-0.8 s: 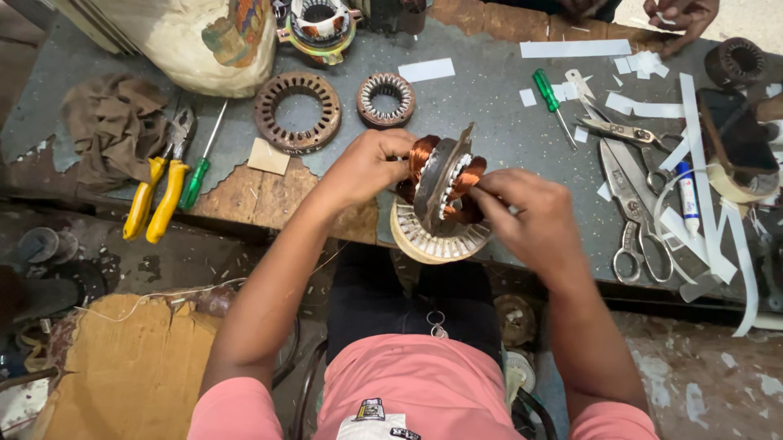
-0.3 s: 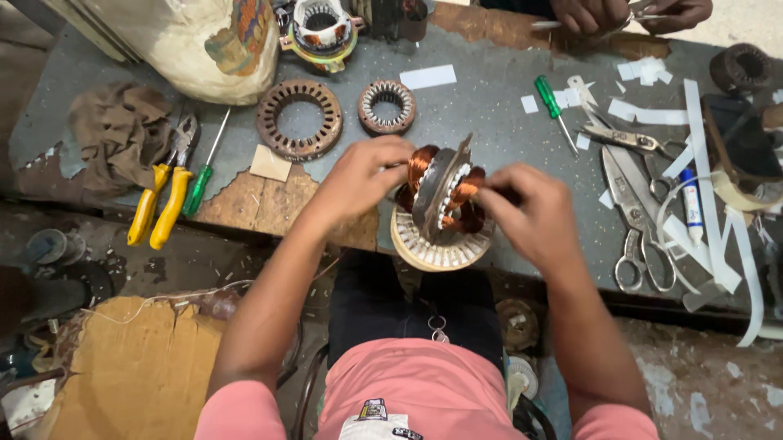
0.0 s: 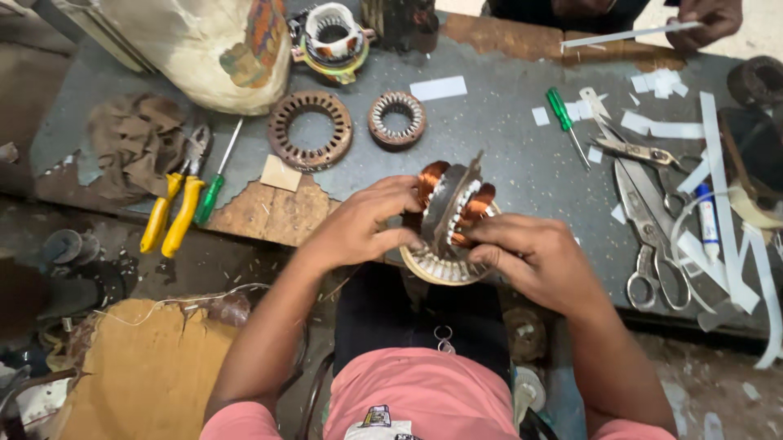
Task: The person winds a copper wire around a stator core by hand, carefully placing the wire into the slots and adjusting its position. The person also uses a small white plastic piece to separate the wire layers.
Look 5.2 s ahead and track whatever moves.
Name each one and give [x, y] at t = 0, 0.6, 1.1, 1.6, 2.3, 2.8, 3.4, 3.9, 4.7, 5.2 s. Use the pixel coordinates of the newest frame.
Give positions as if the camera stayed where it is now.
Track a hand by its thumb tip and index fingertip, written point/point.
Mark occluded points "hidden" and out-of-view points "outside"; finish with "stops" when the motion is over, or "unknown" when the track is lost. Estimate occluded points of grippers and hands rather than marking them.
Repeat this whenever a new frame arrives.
stator core with copper windings: [450, 209] [452, 209] [451, 209] [466, 215] [456, 224] [462, 227] [463, 227] [459, 225] [451, 231] [455, 242]
thin dark metal rod: hidden hidden hidden hidden [478, 263] [496, 271] [506, 271] [602, 205] stops
left hand: [413, 244]/[414, 211] [418, 237]/[419, 209] [416, 241]/[414, 212] [438, 254]/[440, 215] [436, 242]/[441, 223] [441, 244]/[446, 223] [443, 245]/[447, 223] [441, 244]/[444, 225] [431, 260]/[427, 229] [439, 280]/[424, 241]
right hand: [476, 253]/[475, 235] [491, 247]/[481, 228] [471, 279]/[481, 228] [479, 266]/[484, 230] [491, 267]/[495, 261] [519, 274]/[523, 267] [541, 278]/[542, 269] [576, 236]/[604, 211] [476, 260]/[476, 250] [457, 313]/[483, 256]

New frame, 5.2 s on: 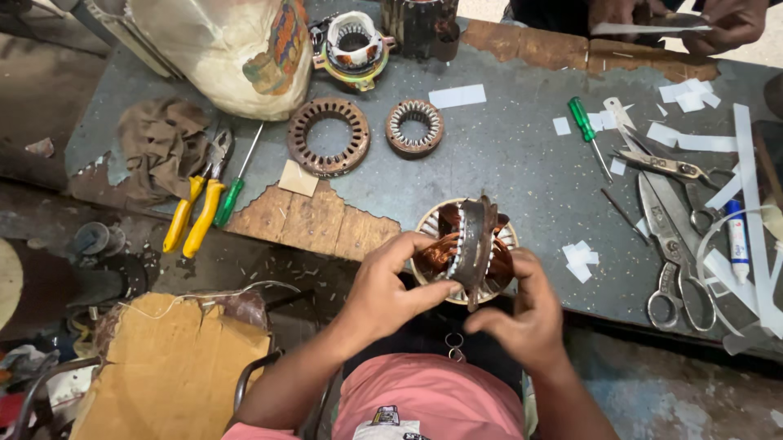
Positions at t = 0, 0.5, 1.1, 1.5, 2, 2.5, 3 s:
stator core with copper windings: [471, 251] [476, 247] [473, 249] [480, 256] [480, 251] [481, 231] [482, 248]
left hand: [453, 289]/[439, 248] [455, 282]/[438, 244] [450, 282]/[437, 248] [456, 290]/[441, 251] [439, 283]/[434, 245] [490, 245]/[474, 172] [419, 256]/[383, 207]
right hand: [470, 323]/[499, 265] [472, 312]/[501, 261] [494, 280]/[492, 272] [460, 330]/[501, 271] [487, 308]/[506, 262] [485, 240]/[494, 183] [510, 238]/[503, 195]

